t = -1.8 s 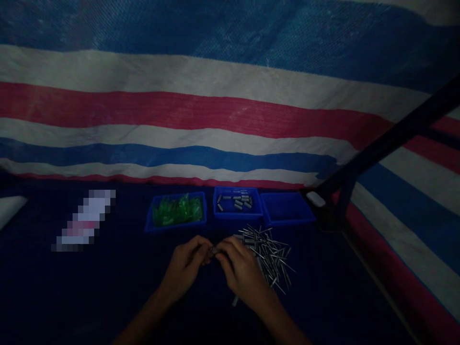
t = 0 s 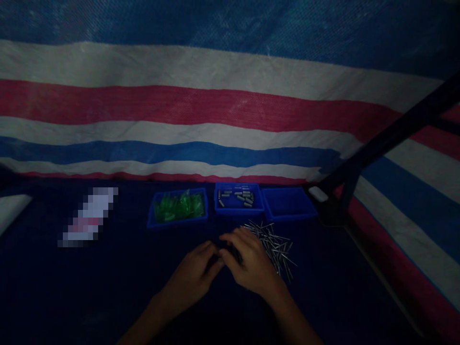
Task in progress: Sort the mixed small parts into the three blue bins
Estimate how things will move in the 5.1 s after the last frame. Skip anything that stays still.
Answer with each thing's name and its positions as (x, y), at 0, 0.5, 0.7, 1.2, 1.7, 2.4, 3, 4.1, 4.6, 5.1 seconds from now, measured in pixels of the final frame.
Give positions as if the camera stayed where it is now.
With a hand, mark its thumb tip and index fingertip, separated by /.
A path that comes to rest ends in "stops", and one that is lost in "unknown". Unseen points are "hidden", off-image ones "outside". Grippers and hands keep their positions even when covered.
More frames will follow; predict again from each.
short gray metal cylinder: hidden (222, 248) (238, 211) hidden hidden hidden hidden hidden hidden hidden
short gray metal cylinder: hidden hidden hidden (224, 254) (226, 256) (229, 248) (220, 264) hidden hidden hidden
short gray metal cylinder: hidden hidden hidden (229, 234) (229, 234) (229, 234) (229, 234) (229, 234) (222, 240) (228, 243)
left hand: (222, 260)/(225, 262) (215, 248)/(219, 259) (236, 278)/(237, 265) (222, 257)/(222, 257) (223, 251)/(219, 267) (224, 257)/(224, 246) (219, 250)/(224, 253) (225, 244)/(229, 233) (218, 237)/(221, 246) (223, 249)/(225, 242)
right hand: (224, 251)/(219, 243) (230, 247)/(225, 254) (244, 216)/(239, 209) (237, 245)/(233, 233) (230, 258)/(225, 259) (235, 248)/(231, 251) (234, 245)/(228, 242) (240, 210)/(252, 190) (233, 253)/(227, 240) (236, 245)/(232, 250)

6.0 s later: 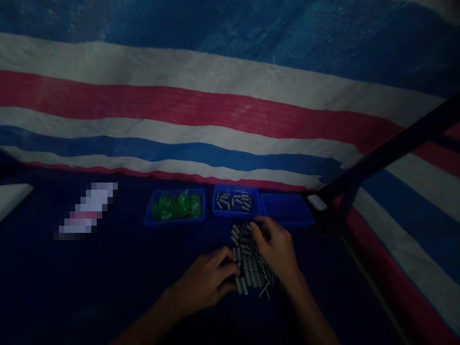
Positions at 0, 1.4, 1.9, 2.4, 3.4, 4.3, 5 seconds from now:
short gray metal cylinder: hidden hidden hidden hidden (236, 263) (229, 253) (226, 244)
left hand: (233, 288)/(239, 279) (221, 251)/(226, 249) (234, 288)/(245, 276) (217, 244)/(220, 260) (231, 268)/(233, 258) (221, 252)/(223, 238) (219, 249)/(225, 247)
right hand: (254, 225)/(254, 222) (231, 257)/(229, 249) (257, 224)/(262, 210) (228, 264)/(223, 254) (251, 230)/(246, 221) (233, 243)/(231, 252) (228, 251)/(225, 247)

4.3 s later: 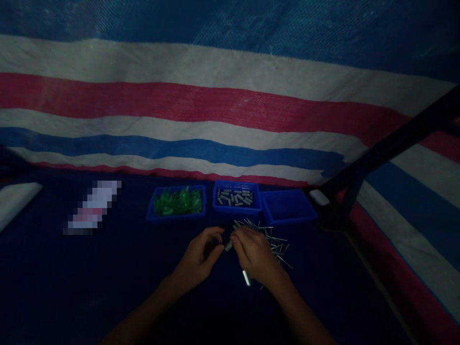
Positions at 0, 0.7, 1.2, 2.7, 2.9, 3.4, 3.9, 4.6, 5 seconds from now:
short gray metal cylinder: (229, 246) (226, 237) hidden hidden hidden hidden hidden hidden hidden
left hand: (221, 246)/(223, 232) (219, 242)/(225, 240) (232, 270)/(245, 255) (220, 241)/(222, 240) (217, 240)/(222, 245) (213, 242)/(215, 246) (227, 239)/(229, 237) (224, 239)/(226, 237) (218, 233)/(226, 243)
right hand: (233, 237)/(231, 245) (227, 244)/(225, 241) (252, 208)/(257, 191) (227, 245)/(225, 240) (230, 248)/(225, 245) (251, 220)/(257, 202) (235, 237)/(232, 228) (234, 238)/(231, 242) (235, 243)/(233, 240)

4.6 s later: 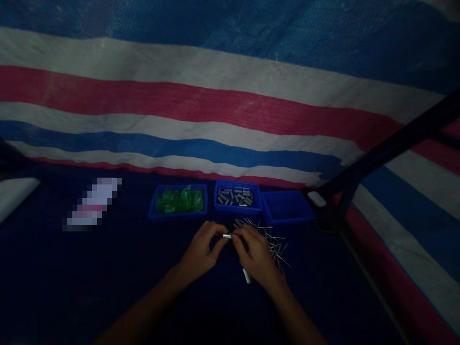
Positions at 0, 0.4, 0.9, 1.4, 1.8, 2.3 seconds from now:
short gray metal cylinder: hidden hidden (236, 232) (229, 233) (232, 230) (261, 221)
left hand: (226, 238)/(227, 236) (220, 232)/(227, 241) (230, 234)/(234, 229) (223, 227)/(224, 227) (227, 232)/(229, 230) (236, 252)/(242, 247)
right hand: (235, 237)/(232, 240) (238, 241)/(236, 238) (263, 198)/(267, 186) (232, 238)/(227, 233) (234, 235)/(232, 231) (259, 223)/(256, 219)

